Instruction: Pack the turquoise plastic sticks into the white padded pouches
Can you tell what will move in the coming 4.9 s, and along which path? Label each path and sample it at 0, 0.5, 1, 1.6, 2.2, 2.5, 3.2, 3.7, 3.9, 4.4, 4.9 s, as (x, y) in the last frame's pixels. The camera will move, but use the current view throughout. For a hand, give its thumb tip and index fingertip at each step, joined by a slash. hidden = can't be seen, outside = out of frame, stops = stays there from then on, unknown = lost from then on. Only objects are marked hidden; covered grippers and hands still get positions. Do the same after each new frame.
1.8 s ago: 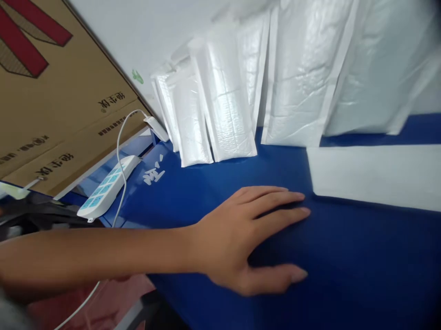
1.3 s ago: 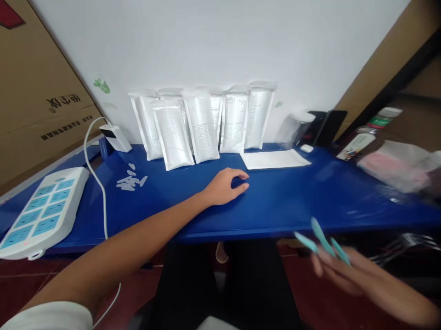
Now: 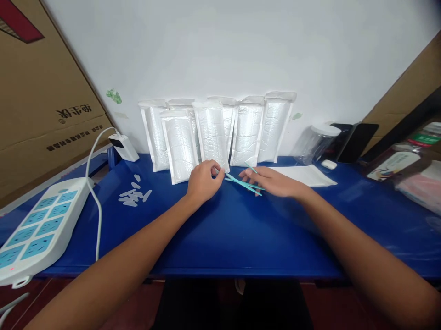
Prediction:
left hand: (225, 169)/(222, 171) (155, 197)/(148, 192) (192, 189)/(189, 185) (231, 174)/(223, 174) stops
right hand: (244, 171)/(242, 182) (246, 168)/(247, 169) (255, 163)/(254, 166) (251, 173)/(251, 174) (248, 181)/(247, 178) (248, 183)/(248, 181) (246, 181)/(248, 184) (248, 177)/(250, 181) stops

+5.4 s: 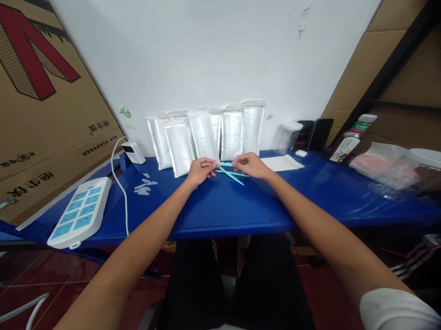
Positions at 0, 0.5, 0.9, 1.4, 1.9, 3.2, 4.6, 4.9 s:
bunch of turquoise plastic sticks: (231, 170) (230, 173) (234, 171) (229, 167) (258, 152) (238, 155) (244, 147) hidden
white padded pouch: (279, 163) (279, 163) (279, 163) (279, 163) (279, 163) (213, 185) (209, 164) (193, 159)
left hand: (221, 163)/(217, 165) (223, 166)/(220, 168) (218, 165)/(217, 164) (211, 164)/(211, 163) (218, 177)/(223, 172) (234, 185)/(228, 154) (223, 163)/(217, 143) (210, 149)/(194, 139)
right hand: (231, 165)/(233, 169) (225, 169)/(228, 173) (230, 174)/(238, 169) (234, 175)/(234, 174) (238, 156)/(242, 162) (231, 157)/(239, 166) (256, 142)/(251, 141) (254, 141)/(251, 147)

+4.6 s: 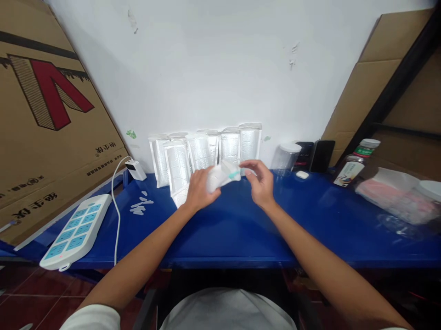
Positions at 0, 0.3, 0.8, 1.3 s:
white padded pouch: (207, 183) (190, 179) (213, 187) (230, 165)
left hand: (217, 186)/(212, 167) (204, 173)/(189, 162) (207, 175)/(208, 169) (219, 187)/(218, 187)
right hand: (246, 170)/(242, 168) (247, 167)/(245, 172) (225, 187)/(226, 190) (243, 170)/(242, 171)

